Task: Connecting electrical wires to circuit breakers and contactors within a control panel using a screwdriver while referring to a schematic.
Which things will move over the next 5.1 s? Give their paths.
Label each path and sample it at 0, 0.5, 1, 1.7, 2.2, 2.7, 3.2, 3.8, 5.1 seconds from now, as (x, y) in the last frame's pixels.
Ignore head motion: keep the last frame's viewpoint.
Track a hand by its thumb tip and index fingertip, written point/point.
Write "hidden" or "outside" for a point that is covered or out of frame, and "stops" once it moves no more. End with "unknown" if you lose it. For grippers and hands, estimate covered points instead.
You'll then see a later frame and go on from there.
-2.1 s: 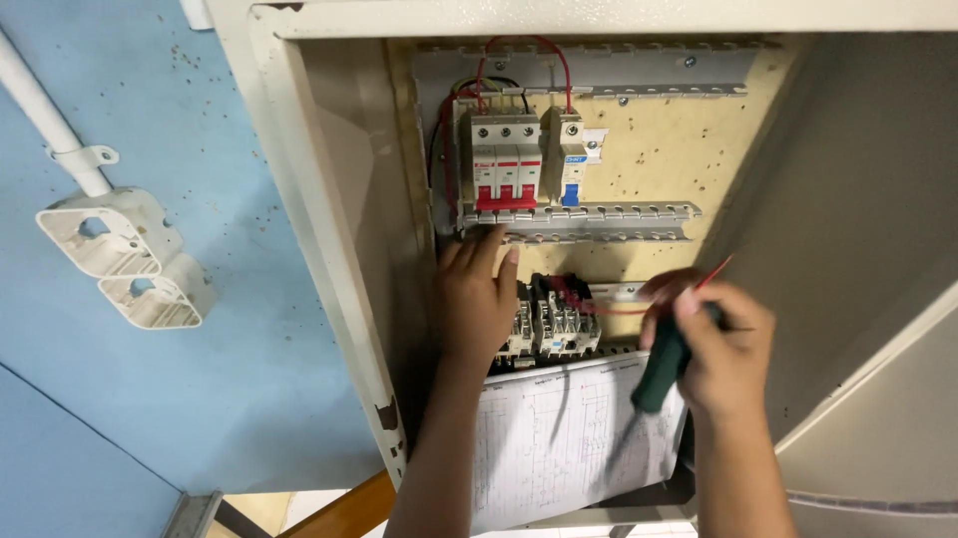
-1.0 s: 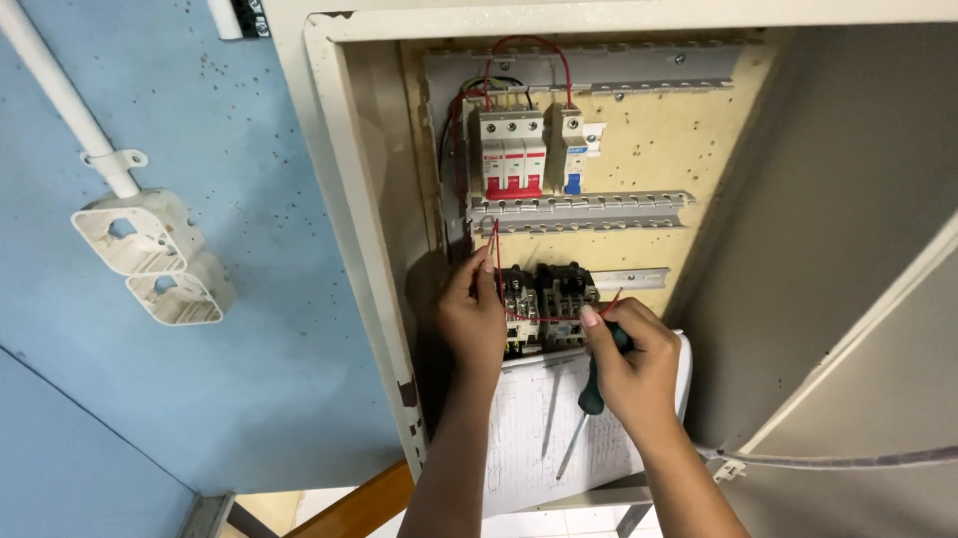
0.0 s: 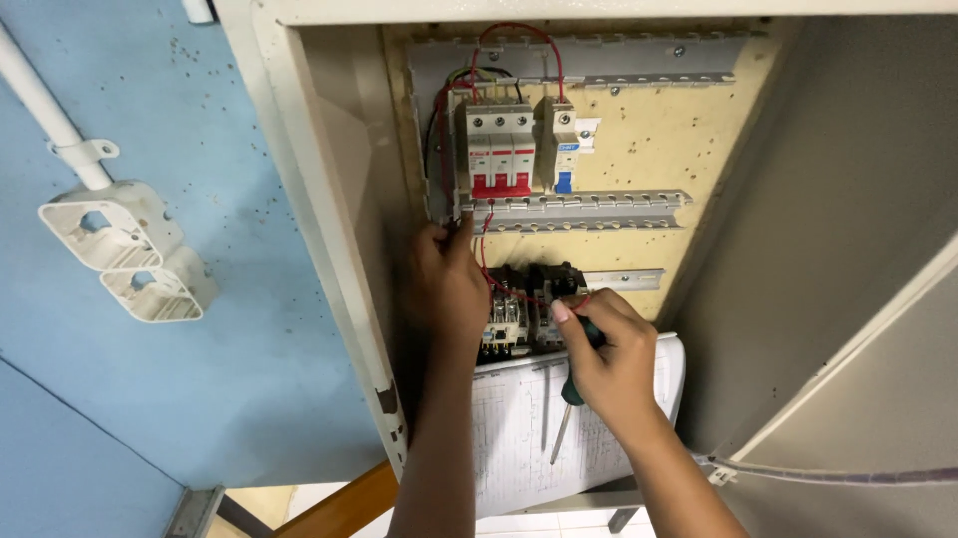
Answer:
green-handled screwdriver: (573, 390) (548, 360) (521, 374) (572, 372) (571, 356) (563, 343) (553, 329) (549, 326) (571, 364)
red wire: (512, 294) (489, 285) (482, 265) (487, 267) (477, 259) (474, 275) (494, 255) (503, 263) (477, 227)
left hand: (465, 239)/(467, 221) (449, 255)/(439, 231) (493, 249)/(488, 247) (455, 221)/(456, 221) (446, 227)/(440, 226) (428, 240)/(429, 234) (487, 248)/(501, 244) (489, 291)/(490, 286) (471, 234)/(473, 226)
right hand: (555, 305)/(555, 315) (516, 259)/(520, 265) (477, 272)/(473, 274) (492, 292)/(488, 272) (482, 282)/(489, 263) (490, 272)/(486, 267) (495, 246)/(491, 248) (525, 229)/(520, 244) (493, 241)/(487, 228)

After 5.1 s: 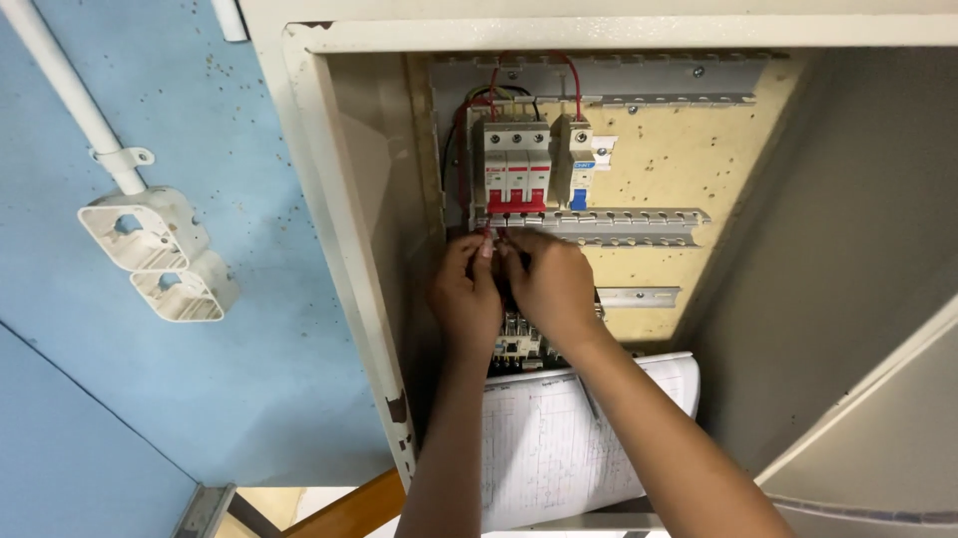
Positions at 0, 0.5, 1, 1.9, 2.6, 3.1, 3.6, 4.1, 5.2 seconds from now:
green-handled screwdriver: (581, 380) (573, 352) (528, 326) (591, 336) (597, 349) (641, 445) (681, 531) (563, 327) (525, 322)
red wire: (491, 239) (487, 228) (486, 244) (504, 269) (483, 253) (482, 254) (429, 341) (401, 386) (401, 386)
left hand: (485, 246)/(487, 238) (486, 237)/(491, 235) (495, 257)/(498, 252) (502, 262)/(511, 267) (488, 260)/(496, 260) (487, 258)/(488, 255) (459, 341)/(406, 293) (553, 337)/(557, 335) (515, 307)/(538, 313)
right hand: (506, 253)/(501, 240) (523, 256)/(519, 252) (496, 236)/(494, 230) (522, 263)/(514, 272) (560, 270)/(553, 267) unknown

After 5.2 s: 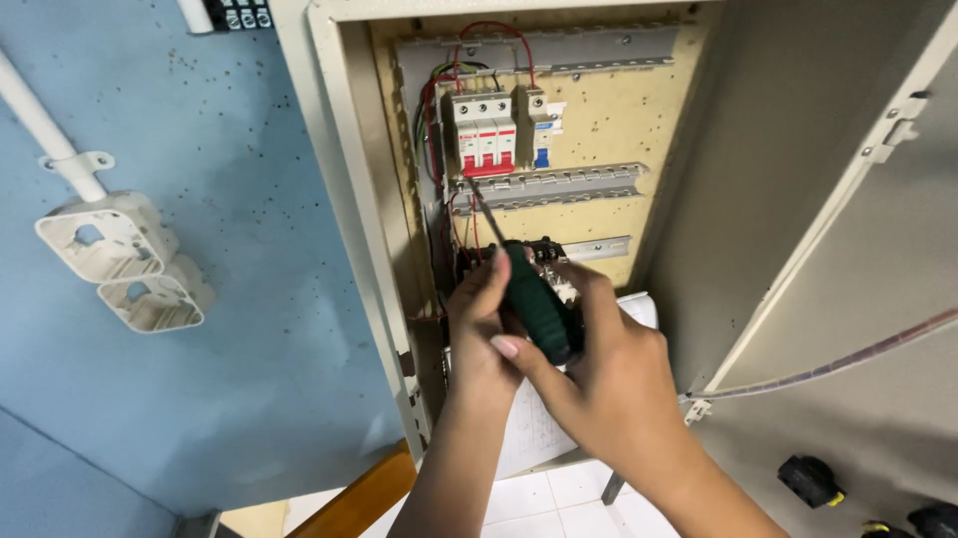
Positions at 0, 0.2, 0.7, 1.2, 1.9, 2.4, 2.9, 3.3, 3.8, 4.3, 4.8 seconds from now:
green-handled screwdriver: (519, 266) (521, 258) (493, 263) (507, 248) (517, 251) (615, 350) (646, 447) (553, 286) (554, 292) (554, 289) (586, 406)
red wire: (424, 318) (424, 318) (424, 318) (424, 318) (424, 318) (424, 318) (481, 263) (522, 245) (522, 243) (501, 255) (526, 287)
left hand: (507, 257)/(525, 262) (501, 257)/(535, 265) (480, 248)/(520, 252) (483, 251)/(525, 256) (501, 257)/(537, 253) (490, 384)/(445, 367) (480, 274)/(484, 263) (504, 279)/(514, 280) (516, 276)/(518, 291) (496, 283)/(499, 304) (525, 297)/(522, 314)
right hand: (514, 336)/(548, 276) (530, 318)/(530, 277) (525, 334)/(516, 300) (515, 314)/(519, 278) (559, 305)/(535, 286) (603, 419)/(640, 356) (673, 429)/(681, 401) (520, 275)/(516, 271) (534, 287)/(538, 287) (520, 295)/(510, 276) (543, 312)/(545, 315)

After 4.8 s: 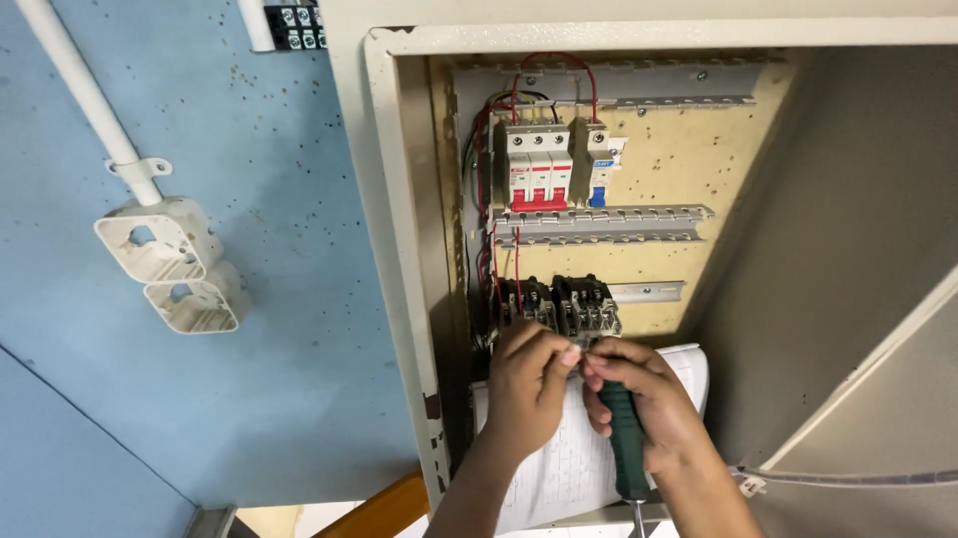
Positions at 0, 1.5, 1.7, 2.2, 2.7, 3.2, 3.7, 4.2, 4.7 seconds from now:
green-handled screwdriver: (630, 478) (613, 349) (624, 355) (631, 352) (626, 363) (627, 334) (598, 333) (603, 358) (606, 367)
red wire: (581, 353) (604, 312) (627, 312) (642, 313) (636, 335) (646, 309) (568, 224) (556, 209) (550, 202)
left hand: (570, 346)/(565, 363) (487, 231)/(509, 221) (486, 234)/(513, 217) (489, 235)/(517, 216) (496, 222)/(525, 213) (556, 264)/(546, 245) (501, 234)/(510, 232) (510, 228)/(512, 224) (509, 219)/(507, 218)
right hand: (588, 363)/(590, 365) (583, 335)/(586, 333) (591, 338)/(593, 336) (599, 338)/(600, 334) (591, 346)/(592, 343) (591, 320)/(596, 319) (564, 248)/(561, 248) (566, 281)/(564, 280) (567, 293)/(564, 296)

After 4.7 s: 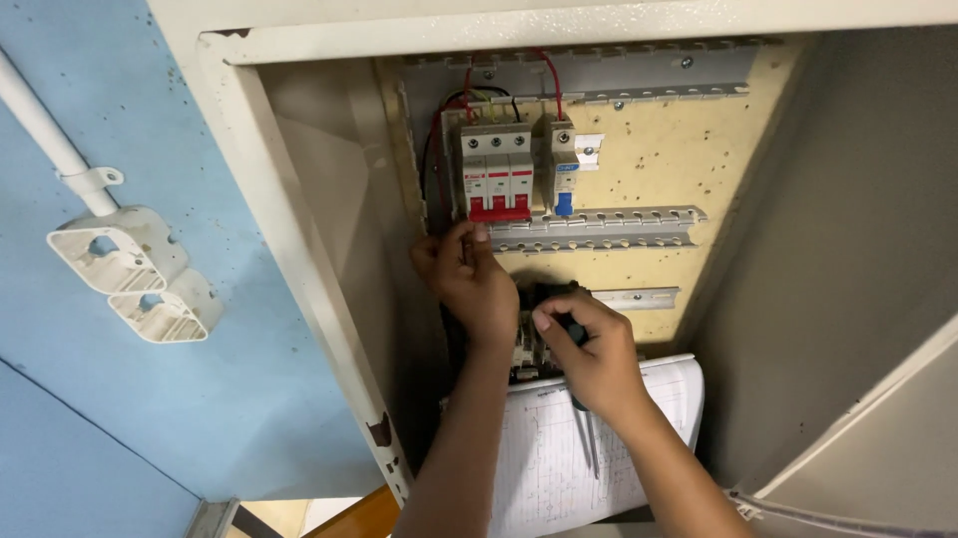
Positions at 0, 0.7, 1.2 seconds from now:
green-handled screwdriver: (578, 395) (584, 416) (585, 430)
right hand: (537, 312)/(535, 315) (537, 334)/(537, 333) (541, 344)/(538, 349)

